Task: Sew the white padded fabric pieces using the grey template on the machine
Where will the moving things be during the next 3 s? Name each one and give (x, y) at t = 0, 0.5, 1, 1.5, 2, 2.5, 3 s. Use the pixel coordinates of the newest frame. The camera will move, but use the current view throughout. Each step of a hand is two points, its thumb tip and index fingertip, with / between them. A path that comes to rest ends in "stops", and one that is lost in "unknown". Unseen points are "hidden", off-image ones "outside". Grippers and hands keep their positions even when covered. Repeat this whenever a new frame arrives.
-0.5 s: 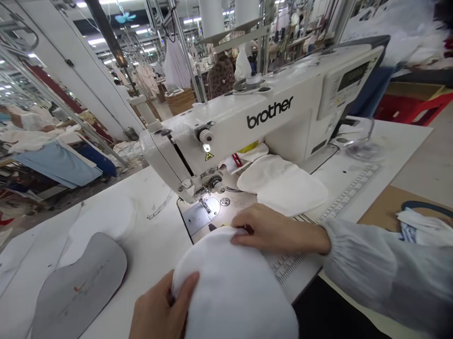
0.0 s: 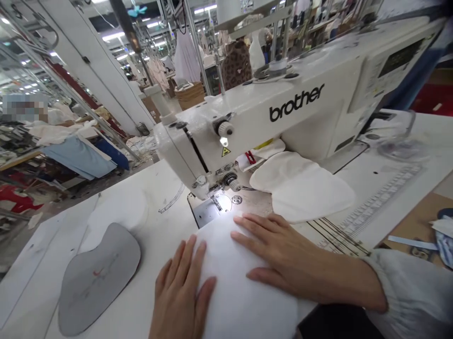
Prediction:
white padded fabric piece: (237, 282) (226, 281) (217, 267) (216, 269) (218, 273) (221, 284) (223, 284)
left hand: (200, 274)/(201, 246) (164, 336)/(170, 311) (204, 322)/(201, 305) (199, 330)/outside (187, 333)/outside outside outside
right hand: (248, 273)/(233, 237) outside/(226, 309) (226, 317)/(229, 326) (226, 317)/(229, 328) (229, 322)/(231, 331) outside outside/(213, 338)

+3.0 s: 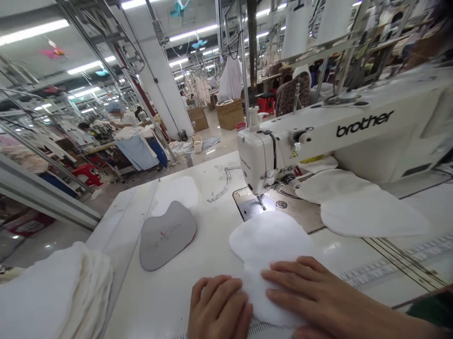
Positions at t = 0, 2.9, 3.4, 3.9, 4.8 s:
white padded fabric piece: (273, 262) (279, 261) (276, 240) (282, 237) (287, 254)
grey template: (167, 235) (279, 265) (268, 251) (270, 247) (269, 258)
right hand: (298, 335)/(264, 297) (295, 232)/(284, 221) (298, 235)/(294, 230) (311, 245)/(302, 232) (332, 274)/(317, 250)

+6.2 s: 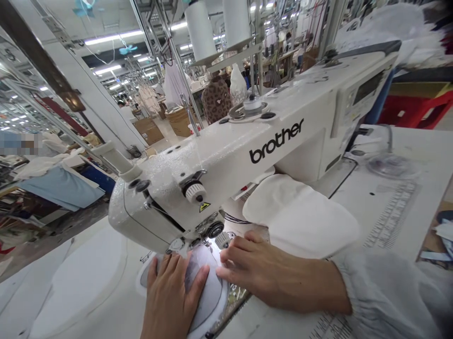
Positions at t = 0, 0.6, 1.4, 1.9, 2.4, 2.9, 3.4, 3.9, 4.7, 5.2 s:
white padded fabric piece: (185, 285) (181, 286) (172, 282) (169, 289) (171, 300) (180, 309) (182, 307) (184, 311) (172, 296) (169, 295)
grey template: (185, 284) (179, 284) (170, 279) (168, 287) (170, 300) (178, 309) (181, 307) (182, 309) (171, 295) (168, 293)
left hand: (201, 268)/(194, 256) (207, 279)/(216, 264) (203, 264)/(208, 256) (199, 267)/(207, 252) (198, 274)/(208, 257) (202, 275)/(207, 253) (205, 268)/(205, 247) (204, 279)/(208, 252) (200, 262)/(199, 246) (201, 272)/(213, 263)
right hand: (237, 273)/(221, 274) (234, 283)/(226, 281) (229, 263)/(220, 264) (229, 262)/(222, 264) (230, 265)/(221, 269) (229, 264)/(223, 267) (230, 261)/(222, 264) (253, 326)/(241, 322) (232, 291)/(229, 278) (227, 282)/(229, 275)

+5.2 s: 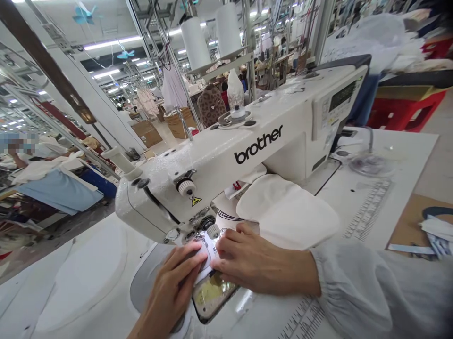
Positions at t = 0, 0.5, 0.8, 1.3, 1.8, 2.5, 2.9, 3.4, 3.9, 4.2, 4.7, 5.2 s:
white padded fabric piece: (167, 285) (162, 290) (165, 295) (172, 299) (190, 307) (198, 316) (200, 309) (200, 307) (194, 297) (191, 292) (187, 281) (186, 280)
grey template: (166, 284) (161, 289) (164, 294) (172, 299) (190, 307) (198, 316) (200, 309) (200, 307) (194, 297) (191, 292) (187, 281) (186, 280)
left hand: (197, 266)/(208, 257) (193, 261)/(204, 251) (192, 263)/(203, 249) (190, 264)/(204, 249) (199, 266)/(202, 248) (204, 266)/(201, 246) (203, 262)/(201, 245) (203, 258)/(199, 244) (199, 250)/(196, 241) (196, 249)/(195, 241) (196, 247)/(197, 247) (196, 246)/(194, 251)
right hand: (220, 272)/(222, 267) (220, 271)/(218, 263) (220, 271)/(221, 261) (220, 274)/(221, 262) (225, 283)/(226, 274) (248, 275)/(232, 279) (243, 263)/(234, 271) (241, 257)/(230, 264) (238, 251)/(228, 258) (235, 250)/(227, 257) (230, 256)/(230, 259) (228, 264)/(220, 257)

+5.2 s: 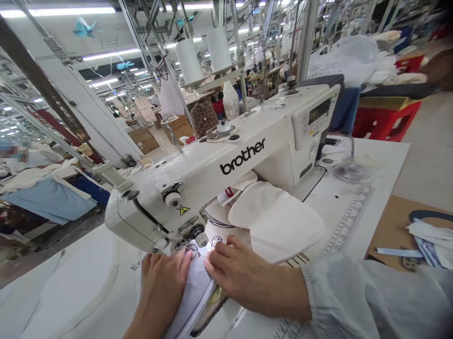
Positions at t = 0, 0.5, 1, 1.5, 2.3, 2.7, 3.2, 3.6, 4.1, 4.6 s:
white padded fabric piece: (177, 290) (175, 287) (174, 277) (168, 279) (165, 279) (163, 280) (159, 281) (159, 277) (156, 293) (154, 301)
grey template: (177, 290) (175, 287) (174, 277) (168, 278) (165, 278) (163, 279) (159, 279) (158, 275) (154, 293) (153, 300)
left hand: (189, 255)/(187, 259) (187, 260)/(187, 250) (189, 253)/(183, 272) (188, 265)/(189, 251) (189, 264)/(194, 257) (188, 265)/(194, 256) (187, 263)/(193, 255) (185, 269)/(194, 255) (187, 271)/(194, 257) (189, 272)/(194, 256)
right hand: (219, 272)/(212, 265) (220, 273)/(214, 281) (216, 283)/(208, 282) (216, 283)/(206, 282) (211, 281)/(203, 279) (213, 276)/(204, 277) (217, 269)/(207, 275) (216, 272)/(211, 277) (206, 287)/(211, 276) (207, 287)/(211, 275)

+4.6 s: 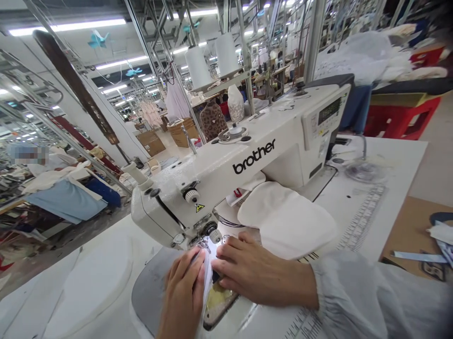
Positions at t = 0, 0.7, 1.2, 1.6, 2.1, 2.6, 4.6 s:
white padded fabric piece: (170, 294) (174, 302) (179, 306) (182, 313) (181, 314) (180, 316) (191, 293)
grey template: (168, 293) (173, 302) (178, 307) (181, 314) (178, 317) (176, 320) (52, 319)
left hand: (201, 268)/(206, 253) (203, 273)/(206, 255) (202, 266)/(204, 252) (200, 262)/(201, 250) (200, 262)/(200, 250) (200, 263)/(200, 250) (195, 303)/(202, 280)
right hand: (220, 283)/(223, 272) (220, 281)/(224, 271) (223, 275)/(223, 268) (234, 270)/(223, 275) (244, 338)/outside outside (226, 323)/outside

